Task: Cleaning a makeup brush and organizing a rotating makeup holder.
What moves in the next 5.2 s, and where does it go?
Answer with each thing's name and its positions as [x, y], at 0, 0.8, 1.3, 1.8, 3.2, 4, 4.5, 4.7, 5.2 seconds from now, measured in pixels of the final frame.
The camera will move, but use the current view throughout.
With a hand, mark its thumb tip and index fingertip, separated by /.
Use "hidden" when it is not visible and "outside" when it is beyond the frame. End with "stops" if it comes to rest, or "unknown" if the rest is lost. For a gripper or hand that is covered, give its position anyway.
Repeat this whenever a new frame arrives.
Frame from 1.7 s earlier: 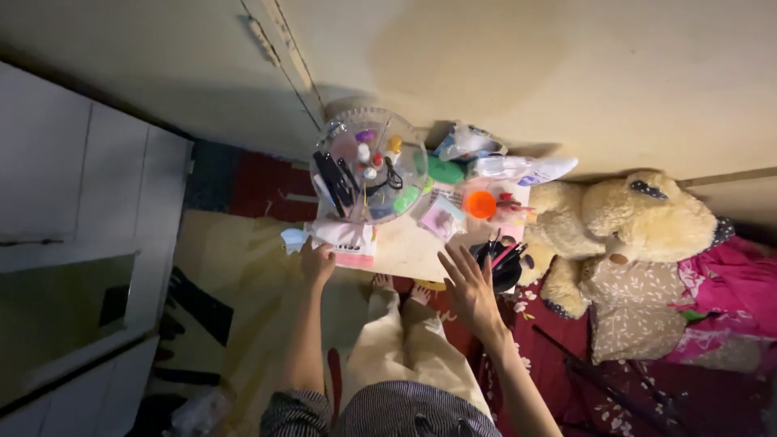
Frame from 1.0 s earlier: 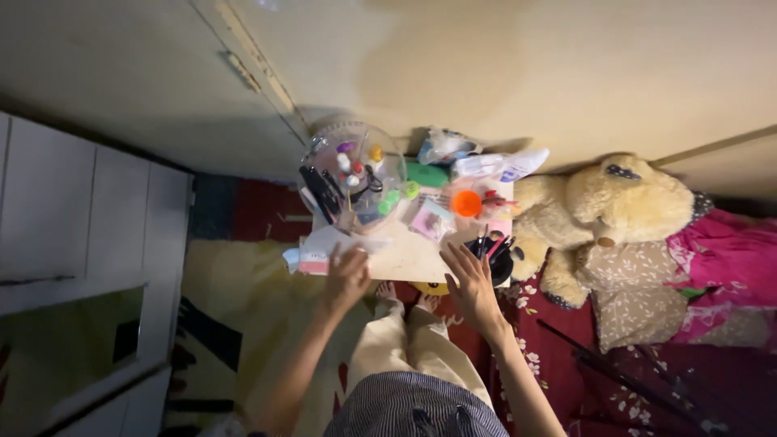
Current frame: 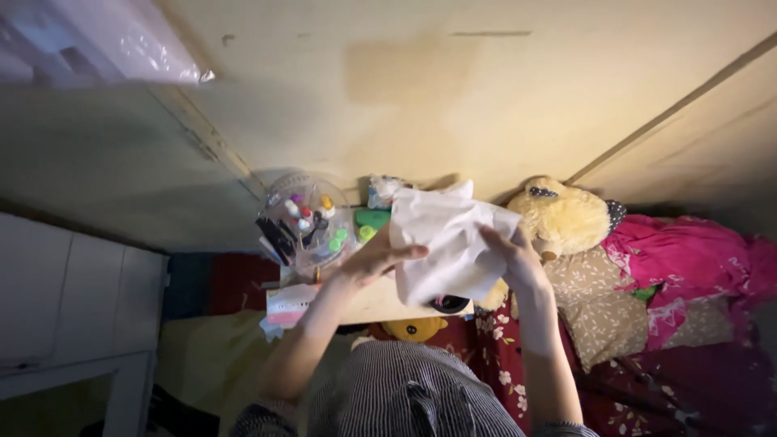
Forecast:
white tissue: [447, 243] [432, 226] [425, 233] [435, 249] [421, 255] [414, 256] [411, 276] [404, 275] [404, 265]
left hand: [427, 262]/[424, 204] [393, 230]/[391, 203] [386, 230]/[380, 200] [415, 245]/[416, 242] [392, 232]/[399, 224] [391, 233]/[394, 234] [408, 250]/[405, 246] [398, 240]/[398, 233] [392, 234]/[391, 230]
right hand: [483, 231]/[479, 215] [477, 234]/[476, 215] [479, 231]/[477, 226] [509, 205]/[452, 196] [449, 232]/[435, 210] [426, 247]/[425, 236] [417, 259]/[415, 256] [424, 265]/[425, 261] [437, 260]/[433, 259]

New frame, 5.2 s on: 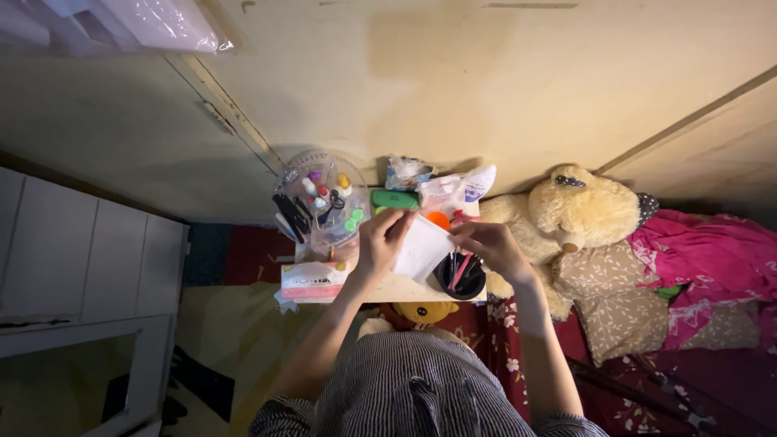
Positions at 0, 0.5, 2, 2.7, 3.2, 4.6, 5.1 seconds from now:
white tissue: [422, 248] [445, 234] [539, 302] [514, 213] [452, 189] [472, 175] [474, 155]
black-handled powder brush: hidden hidden [474, 243] [439, 163] [441, 176] [463, 186] [457, 186]
left hand: [412, 215]/[410, 211] [436, 229]/[432, 216] [482, 253]/[476, 249] [440, 191]/[441, 176] [434, 199]/[430, 195] [448, 202]/[461, 209] [445, 205]/[453, 200]
right hand: [457, 243]/[453, 243] [449, 235]/[448, 232] [551, 309]/[547, 309] [546, 216]/[520, 208] [453, 200]/[446, 193] [469, 185]/[460, 189] [470, 172]/[461, 168]

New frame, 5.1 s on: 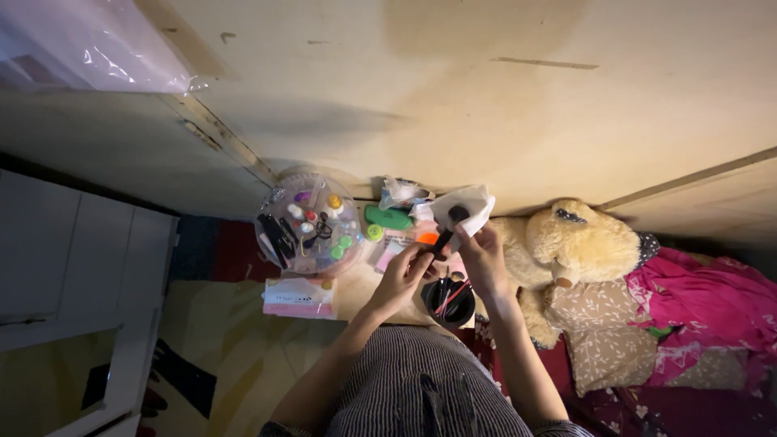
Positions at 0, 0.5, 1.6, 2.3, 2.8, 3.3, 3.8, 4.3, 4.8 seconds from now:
white tissue: [465, 209] [467, 223] [420, 238] [413, 256] [415, 251] [416, 250] [437, 248] [475, 207] [505, 199]
black-handled powder brush: [444, 237] [428, 229] [431, 229] [422, 223] [423, 228] [424, 233] [415, 220] [442, 240] [433, 232]
left hand: [431, 256]/[439, 250] [427, 247]/[423, 227] [425, 237]/[413, 224] [423, 222]/[418, 211] [423, 225]/[412, 211] [427, 228]/[420, 214] [402, 214]/[397, 198] [428, 258]/[427, 242] [413, 252]/[409, 239]
right hand: [459, 226]/[450, 220] [460, 238]/[465, 221] [431, 247]/[423, 242] [420, 255]/[418, 263] [425, 248]/[421, 247] [422, 244]/[418, 247] [442, 242]/[437, 244] [473, 216]/[474, 204] [506, 213]/[495, 204]

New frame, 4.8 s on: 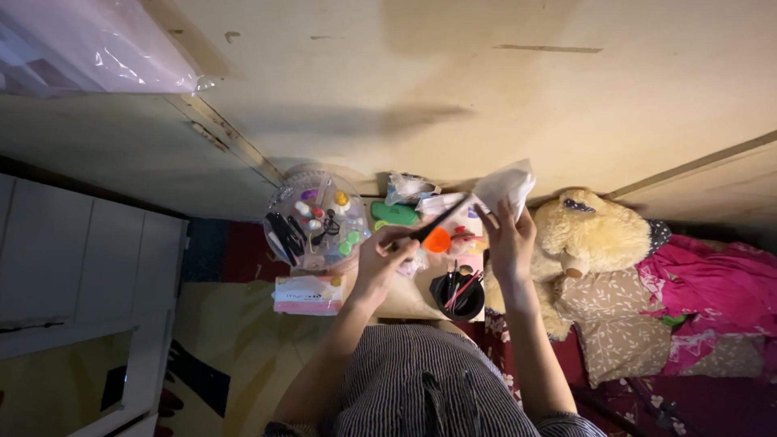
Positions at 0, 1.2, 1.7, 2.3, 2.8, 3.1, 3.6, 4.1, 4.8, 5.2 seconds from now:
white tissue: [505, 189] [463, 219] [471, 214] [457, 218] [474, 213] [432, 248] [423, 258] [444, 246] [419, 242] [412, 244]
black-handled powder brush: [433, 225] [445, 227] [445, 232] [442, 223] [430, 231] [409, 213] [422, 220] [433, 234] [410, 216] [410, 218]
left hand: [415, 245]/[410, 232] [434, 254]/[428, 244] [439, 254]/[430, 245] [435, 251]/[426, 241] [422, 248]/[417, 239] [399, 210]/[390, 199] [419, 214]/[416, 207] [431, 229]/[427, 223] [414, 215]/[411, 207] [413, 220]/[411, 212]
right hand: [506, 203]/[495, 195] [466, 213]/[466, 203] [474, 209]/[472, 200] [458, 216]/[451, 211] [477, 209]/[475, 196] [440, 247]/[436, 239] [429, 241]/[425, 231] [446, 224]/[440, 219] [428, 240]/[429, 231] [423, 237]/[426, 228]

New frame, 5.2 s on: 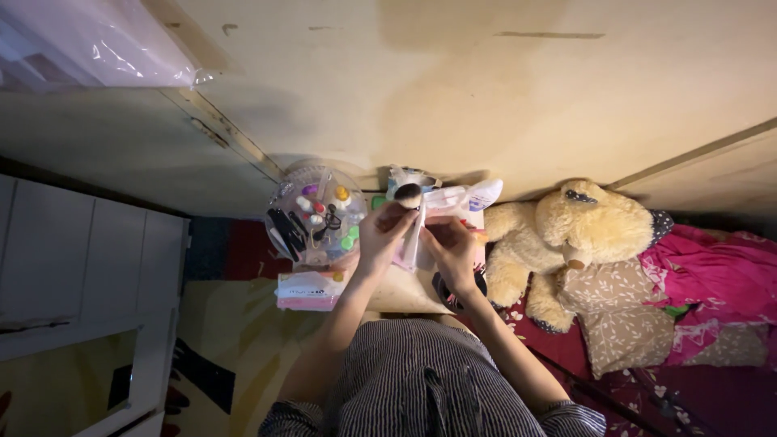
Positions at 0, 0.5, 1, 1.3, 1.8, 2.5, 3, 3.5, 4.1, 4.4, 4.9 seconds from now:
white tissue: [413, 239] [412, 237] [415, 242] [436, 243] [472, 201] [484, 200] [490, 220] [465, 246] [426, 247] [433, 240] [439, 232]
black-handled powder brush: [410, 214] [407, 214] [413, 214] [397, 208] [438, 226] [439, 212] [430, 210] [412, 208] [429, 213] stops
left hand: [413, 216]/[411, 208] [411, 215]/[408, 207] [416, 216]/[412, 207] [393, 203]/[378, 179] [431, 240]/[429, 228] [428, 237]/[430, 220] [418, 222]/[403, 199] [410, 204]/[406, 189] [422, 215]/[420, 203] [422, 210]/[426, 198] [437, 232]/[432, 201]
right hand: [423, 233]/[427, 224] [421, 232]/[423, 223] [424, 233]/[427, 223] [439, 235]/[438, 229] [464, 208]/[462, 198] [487, 204]/[499, 188] [483, 216]/[500, 209] [469, 251]/[465, 231] [442, 251]/[428, 232] [447, 246]/[436, 223] [450, 246]/[441, 218]

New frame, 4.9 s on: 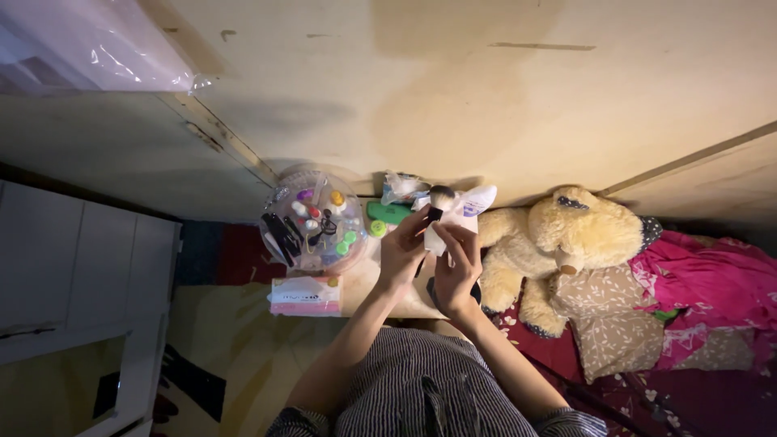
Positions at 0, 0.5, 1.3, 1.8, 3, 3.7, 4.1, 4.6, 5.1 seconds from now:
white tissue: [436, 239] [455, 229] [432, 265] [415, 228] [376, 231] [380, 229] [377, 235] stops
black-handled powder brush: [431, 222] [423, 220] [422, 236] [412, 213] [376, 215] stops
left hand: [433, 239]/[428, 207] [426, 232]/[418, 204] [424, 236]/[417, 225] [331, 214]/[330, 207] [254, 189]/[273, 186] [278, 263]/[281, 253] [261, 236]/[262, 225] [257, 206]/[267, 198] [278, 247]/[278, 237]
right hand: [446, 253]/[437, 226] [447, 242]/[451, 224] [422, 262]/[417, 246] [402, 221]/[393, 216] [365, 217]/[369, 206] [371, 211]/[370, 201] [370, 220]/[370, 211] stops

